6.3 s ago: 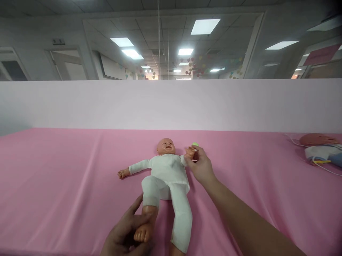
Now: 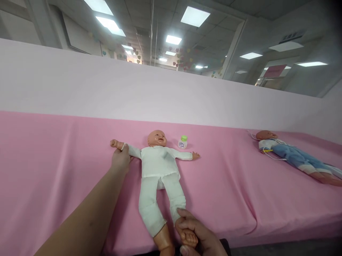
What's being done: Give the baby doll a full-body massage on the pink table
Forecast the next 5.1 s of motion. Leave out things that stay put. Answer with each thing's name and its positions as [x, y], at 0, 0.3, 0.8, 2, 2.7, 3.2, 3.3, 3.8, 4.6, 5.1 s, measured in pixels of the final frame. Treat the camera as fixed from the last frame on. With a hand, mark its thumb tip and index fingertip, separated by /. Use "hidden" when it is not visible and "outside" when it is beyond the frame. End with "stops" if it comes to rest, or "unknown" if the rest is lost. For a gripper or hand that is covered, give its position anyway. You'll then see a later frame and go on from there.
left hand: [127, 145]/[128, 147] [146, 152]/[144, 148] [153, 161]/[156, 150] [139, 147]/[138, 148] [149, 156]/[149, 146] [125, 145]/[127, 146] [125, 146]/[127, 147] [136, 147]/[135, 147] [152, 158]/[154, 150] [127, 147]/[127, 148]
right hand: [182, 250]/[178, 228] [184, 219]/[182, 199] [168, 184]/[166, 175] [187, 243]/[187, 217] [172, 190]/[171, 176] [193, 224]/[183, 210] unknown

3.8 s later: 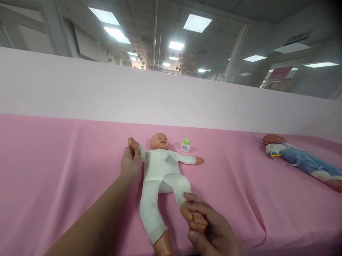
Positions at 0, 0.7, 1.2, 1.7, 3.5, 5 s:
left hand: [138, 150]/[137, 149] [154, 162]/[156, 153] [129, 150]/[130, 151] [135, 149]/[134, 151] [134, 148]/[136, 150] [130, 149]/[130, 150]
right hand: [188, 235]/[186, 209] [174, 182]/[173, 171] [193, 246]/[188, 223] [190, 250]/[186, 222] [188, 252]/[185, 226] [186, 247]/[181, 229]

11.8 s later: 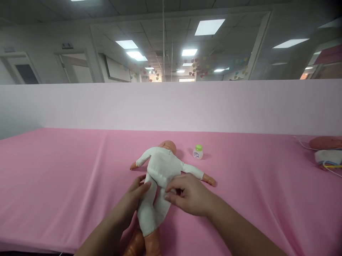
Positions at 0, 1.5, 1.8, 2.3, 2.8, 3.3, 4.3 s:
right hand: [167, 196]/[165, 197] [173, 199]/[173, 197] [167, 202]/[163, 192] [168, 194]/[165, 180] [167, 186]/[167, 174] [168, 181]/[168, 166] [166, 176]/[169, 163]

